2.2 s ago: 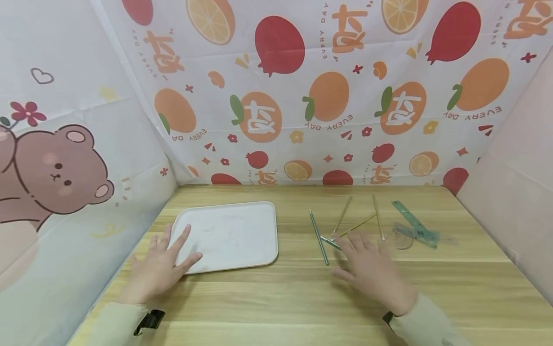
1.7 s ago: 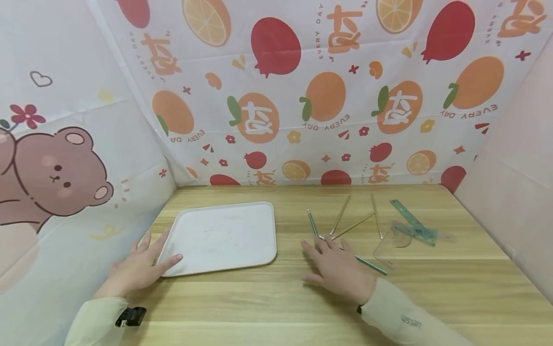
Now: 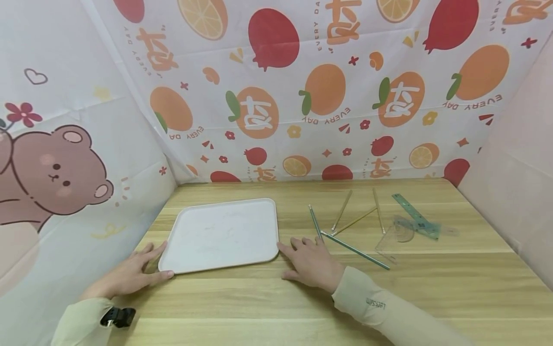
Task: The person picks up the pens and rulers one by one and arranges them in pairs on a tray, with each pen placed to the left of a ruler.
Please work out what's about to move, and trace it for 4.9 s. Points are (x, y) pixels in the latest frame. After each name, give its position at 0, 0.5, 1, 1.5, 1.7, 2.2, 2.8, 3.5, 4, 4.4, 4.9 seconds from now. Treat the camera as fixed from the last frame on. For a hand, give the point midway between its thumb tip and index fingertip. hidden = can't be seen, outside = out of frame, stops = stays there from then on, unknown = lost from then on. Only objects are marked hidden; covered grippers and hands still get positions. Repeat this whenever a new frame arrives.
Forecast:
white tray: (223, 235) (237, 240) (263, 243) (286, 243) stops
green pencil: (318, 231) (318, 231) (322, 236) (340, 229) stops
left hand: (152, 258) (168, 263) (194, 266) (219, 264) (221, 264) (220, 264) (220, 265) (220, 266) (219, 263) (216, 246) (219, 246)
right hand: (265, 261) (281, 270) (306, 275) (329, 276) (332, 276) (330, 276) (330, 274) (331, 271) (331, 271) (331, 272) (351, 263)

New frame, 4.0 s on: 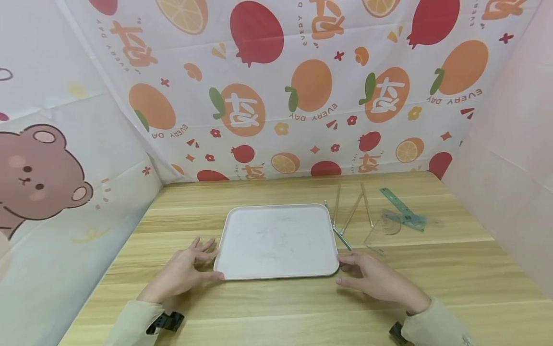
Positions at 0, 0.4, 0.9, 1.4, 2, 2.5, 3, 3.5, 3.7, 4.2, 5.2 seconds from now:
green pencil: (350, 248) (350, 248) (350, 248) (350, 248) (350, 248) (354, 258) (353, 259) (352, 261) (353, 263) stops
left hand: (208, 265) (203, 248) (207, 247) (204, 251) (201, 255) (200, 263) (200, 266) unknown
right hand: (321, 268) (321, 269) (340, 259) (346, 256) (344, 258) (342, 256) (340, 257) (338, 259) (339, 258) (342, 257) (344, 253)

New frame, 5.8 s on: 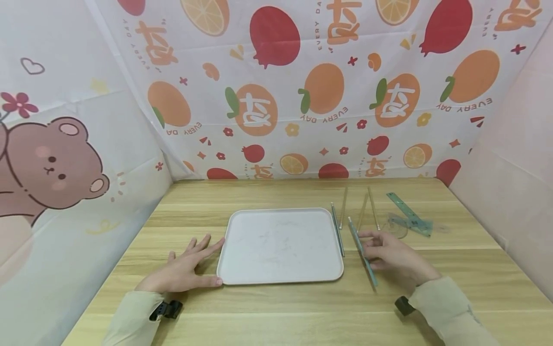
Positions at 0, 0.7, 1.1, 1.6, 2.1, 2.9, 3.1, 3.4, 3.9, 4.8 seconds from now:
green pencil: (362, 253) (351, 248) (340, 245) (319, 244) (292, 246) (264, 246) (258, 246) (251, 246) (247, 245) (232, 247)
right hand: (346, 245) (335, 239) (323, 236) (301, 235) (274, 236) (245, 237) (240, 236) (234, 237) (229, 238) (222, 240)

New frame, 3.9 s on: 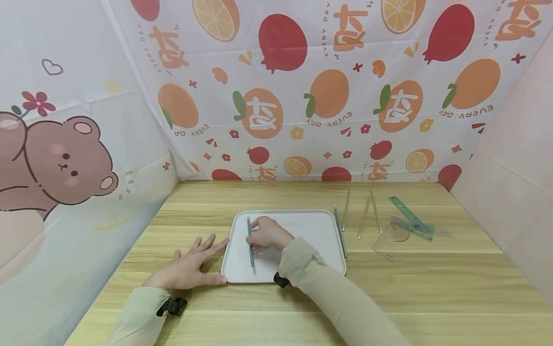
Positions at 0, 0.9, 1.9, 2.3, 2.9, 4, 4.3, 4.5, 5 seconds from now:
green pencil: (251, 244) (237, 246) stops
right hand: (234, 238) (227, 239) (227, 239) (233, 234) (240, 227) (267, 218) (277, 217) (283, 215) (294, 215)

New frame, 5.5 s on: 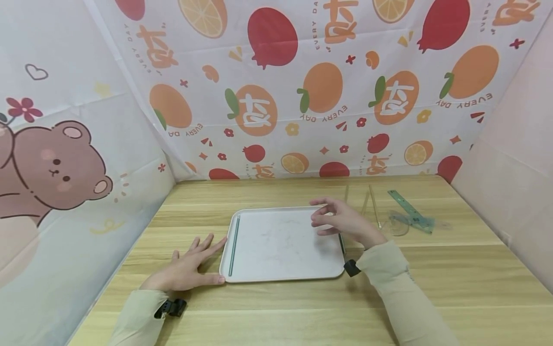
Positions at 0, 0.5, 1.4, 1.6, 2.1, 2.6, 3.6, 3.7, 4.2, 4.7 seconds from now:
right hand: (297, 212) (306, 210) (335, 207) (340, 206) (352, 203) (360, 203) (377, 207) (378, 207) (387, 210) (390, 212)

